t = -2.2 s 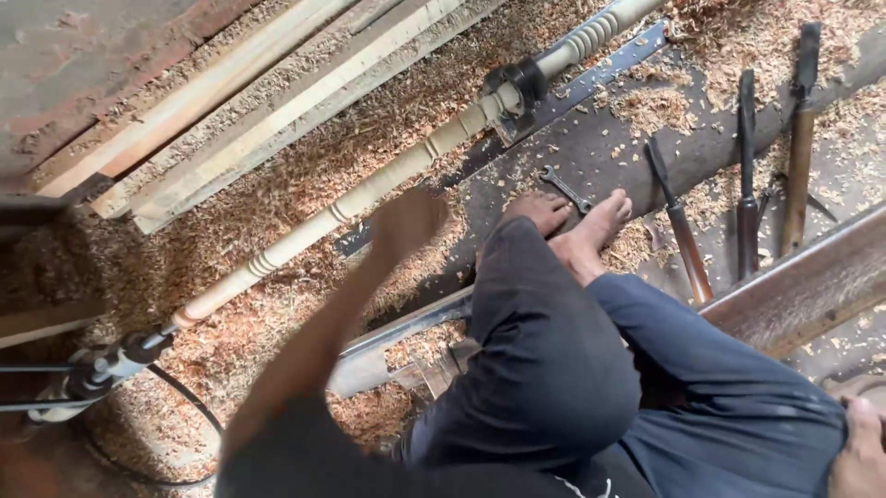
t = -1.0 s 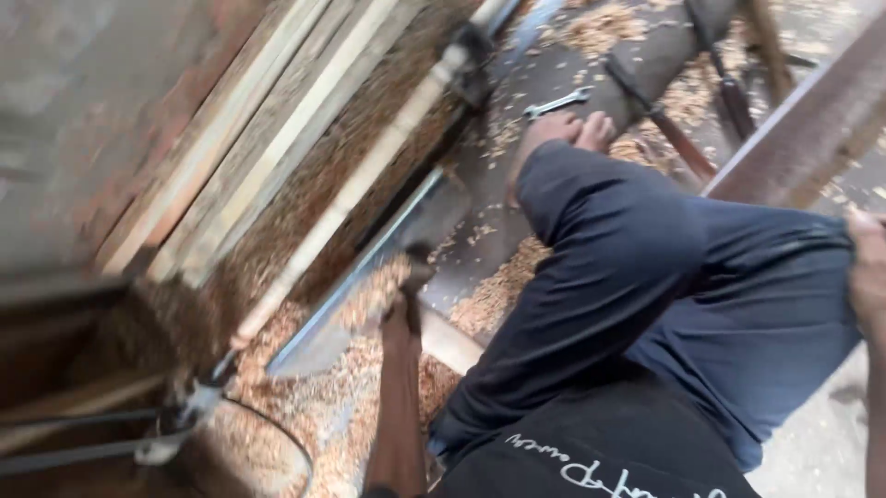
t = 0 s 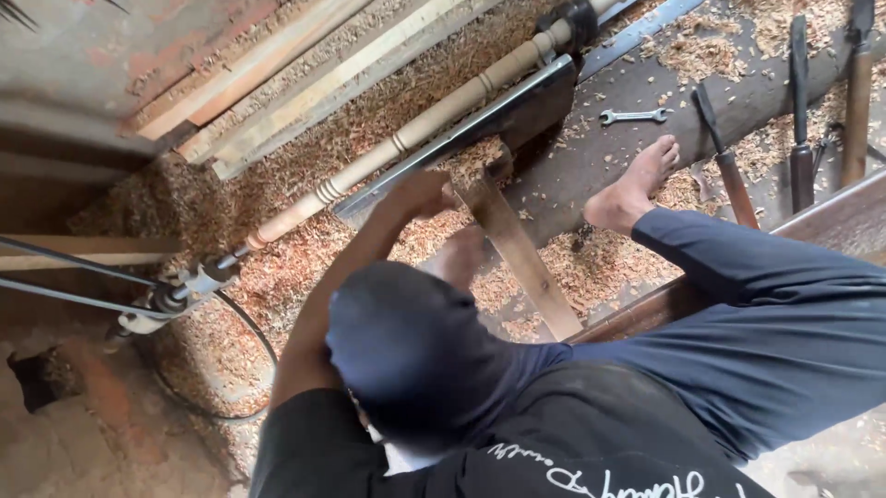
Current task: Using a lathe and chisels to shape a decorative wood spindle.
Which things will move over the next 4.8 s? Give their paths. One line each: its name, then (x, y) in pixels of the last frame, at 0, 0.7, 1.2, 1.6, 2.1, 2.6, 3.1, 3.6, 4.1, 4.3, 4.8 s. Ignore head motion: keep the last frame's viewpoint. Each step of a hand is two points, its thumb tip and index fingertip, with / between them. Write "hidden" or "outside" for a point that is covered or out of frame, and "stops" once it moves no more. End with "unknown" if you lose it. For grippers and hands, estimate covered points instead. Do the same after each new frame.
metal tool rest with wooden base: (464, 149) (466, 143) (367, 188) (369, 176) (400, 153) (365, 114) stops
chisel with reddish-brown wooden handle: (725, 163) (725, 163) (725, 163) (649, 217) (548, 157) (468, 244) (455, 232) (454, 227) (462, 216) (458, 210) (456, 221)
left hand: (460, 205)/(448, 186) (505, 217)/(505, 213) (404, 267)/(415, 244) (413, 258)/(410, 251) (449, 237)/(445, 231) (444, 201)/(435, 200) (434, 199)/(420, 195) (435, 197)/(417, 197) (436, 190)/(426, 192) (438, 185)/(431, 189) (439, 192)/(430, 198)
right hand: (828, 240)/(826, 233) (583, 165)/(588, 162) (594, 204)/(605, 193) (646, 244)/(660, 229) (545, 169)/(557, 160) (476, 256)/(477, 246) (462, 245)/(470, 225) (459, 243)/(469, 220) (465, 236)/(471, 203) (466, 232)/(466, 194) (479, 253)/(468, 208)

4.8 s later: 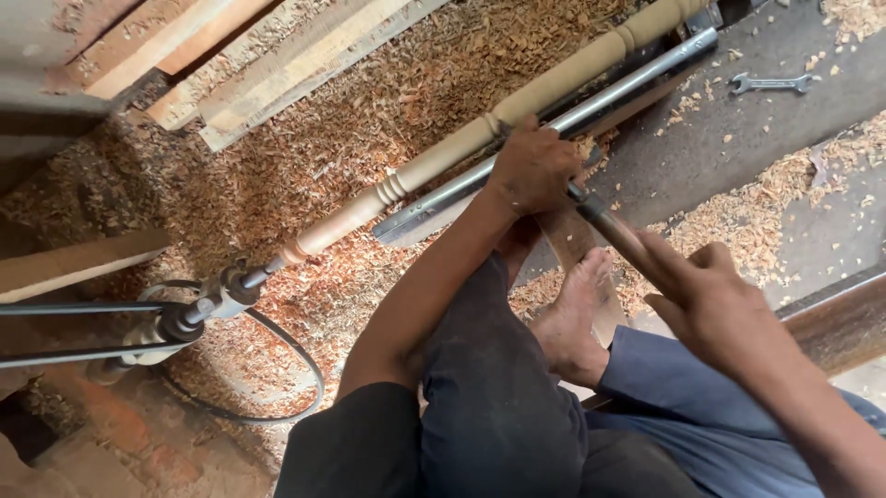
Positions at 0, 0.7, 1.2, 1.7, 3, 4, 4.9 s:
chisel with reddish-brown wooden handle: (630, 246) (642, 242) (630, 255) (625, 257) (612, 270) (647, 250) (638, 251)
left hand: (579, 179)/(567, 188) (558, 168)/(550, 178) (548, 187)/(550, 183) (524, 138)/(487, 55) (583, 194)/(583, 189) (595, 173)/(562, 177) (588, 163)/(562, 177)
right hand: (664, 296)/(649, 227) (658, 246)/(633, 223) (646, 270)/(632, 242) (630, 292)/(631, 258) (625, 307)/(620, 258) (661, 287)/(658, 227) (648, 289)/(644, 216)

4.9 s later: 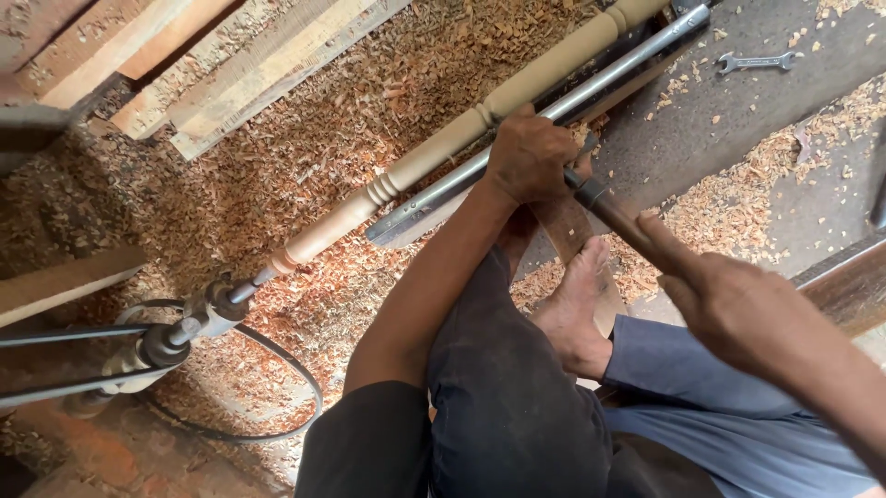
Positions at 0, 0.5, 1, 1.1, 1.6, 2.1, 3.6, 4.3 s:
chisel with reddish-brown wooden handle: (640, 242) (636, 254) (587, 261) (575, 268) (582, 286) (606, 262) (570, 272) (587, 279)
left hand: (581, 157)/(556, 172) (573, 175)/(554, 179) (551, 183)/(547, 185) (538, 187)/(538, 188) (524, 178)/(524, 180) (555, 181)/(547, 185) (532, 183)/(529, 184) (523, 182)/(522, 181)
right hand: (653, 279)/(643, 206) (667, 268)/(642, 243) (598, 317)/(602, 259) (584, 317)/(592, 258) (585, 309)/(591, 256) (624, 305)/(615, 266) (579, 308)/(579, 266) (596, 299)/(594, 252)

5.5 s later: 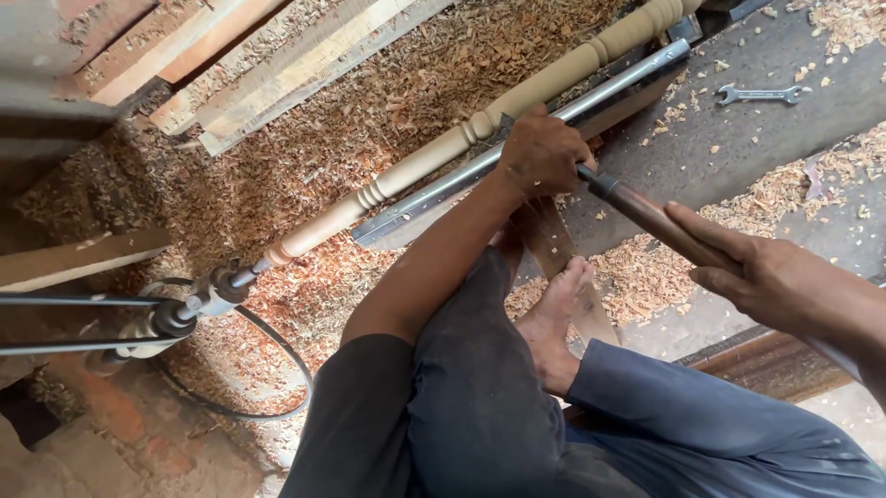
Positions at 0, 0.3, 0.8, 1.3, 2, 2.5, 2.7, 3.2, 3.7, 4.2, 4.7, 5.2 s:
chisel with reddish-brown wooden handle: (658, 224) (642, 246) (582, 280) (596, 294) (655, 252) (633, 265) (617, 269) (623, 280) (591, 275) (595, 282) (591, 278) (589, 276)
left hand: (581, 170)/(578, 176) (589, 170)/(568, 177) (554, 196)/(546, 196) (537, 197)/(532, 191) (572, 186)/(564, 188) (579, 178)/(564, 182) (572, 193)/(561, 191) (552, 192)/(555, 192) (546, 191)/(547, 193) (543, 185)/(536, 190) (550, 199)/(551, 198) (543, 197)/(543, 197)
right hand: (691, 281)/(677, 220) (675, 300)/(662, 242) (591, 326)/(599, 273) (627, 316)/(594, 289) (675, 304)/(666, 239) (660, 323)/(651, 258) (642, 332)/(647, 261) (664, 304)/(628, 272) (605, 322)/(607, 270) (611, 314)/(604, 268) (610, 327)/(609, 274) (606, 324)/(607, 272)

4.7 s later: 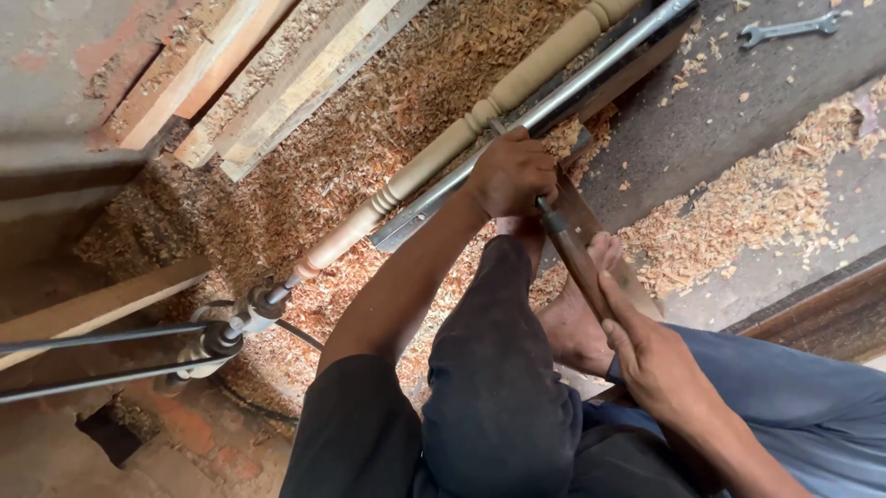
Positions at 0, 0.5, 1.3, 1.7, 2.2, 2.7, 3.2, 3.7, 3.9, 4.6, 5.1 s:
chisel with reddish-brown wooden handle: (584, 274) (580, 273) (585, 289) (622, 284) (621, 265) (663, 260) (651, 243) (670, 220) (640, 249) (655, 225) (679, 202)
left hand: (541, 194)/(539, 195) (535, 193)/(532, 194) (531, 188)/(521, 193) (535, 190)/(531, 183) (572, 180)/(565, 183) (621, 190)/(590, 186) (575, 171)/(569, 176) (576, 149)/(563, 166) (576, 177)/(564, 183) (582, 154)/(561, 168) (580, 143)/(579, 156)
right hand: (607, 324)/(604, 268) (602, 322)/(599, 266) (602, 316)/(593, 266) (650, 293)/(615, 268) (632, 333)/(632, 257) (685, 298)/(684, 252) (669, 261)/(654, 223) (681, 248)/(663, 203) (663, 276)/(652, 238) (668, 244)/(655, 203) (706, 231)/(693, 181)

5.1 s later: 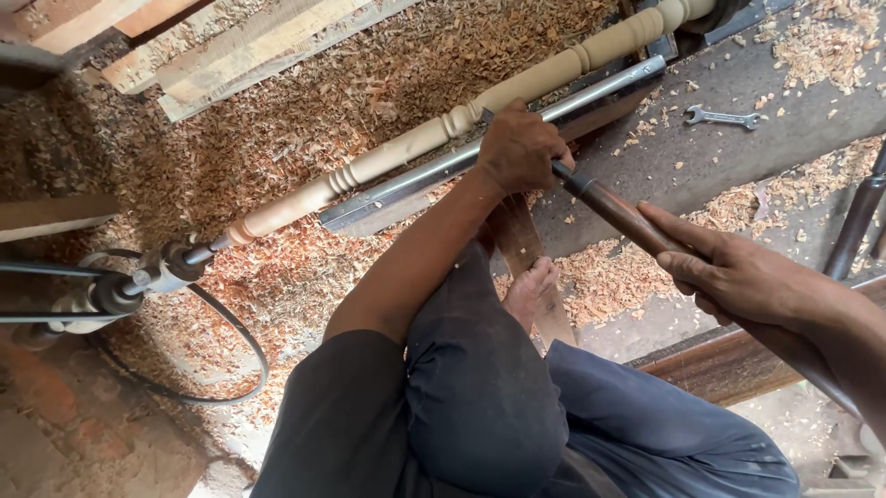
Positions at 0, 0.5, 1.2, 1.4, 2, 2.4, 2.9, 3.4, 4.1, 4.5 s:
chisel with reddish-brown wooden handle: (640, 230) (633, 237) (631, 254) (637, 255) (625, 269) (636, 258) (644, 247) (633, 243) (592, 266) (562, 270)
left hand: (560, 157)/(558, 169) (565, 148)/(546, 167) (563, 181)/(559, 182) (562, 176)/(547, 180) (556, 132)/(525, 79) (570, 118)/(534, 101) (590, 107)/(547, 103) (576, 109)/(534, 104) (527, 130)/(488, 126) (491, 141)/(451, 136)
right hand: (661, 259)/(653, 214) (642, 270)/(633, 211) (656, 264)/(628, 239) (659, 262)/(626, 238) (632, 301)/(644, 249) (640, 295)/(649, 245) (646, 289)/(662, 238) (640, 285)/(651, 236) (598, 304)/(606, 252) (567, 308)/(577, 256)

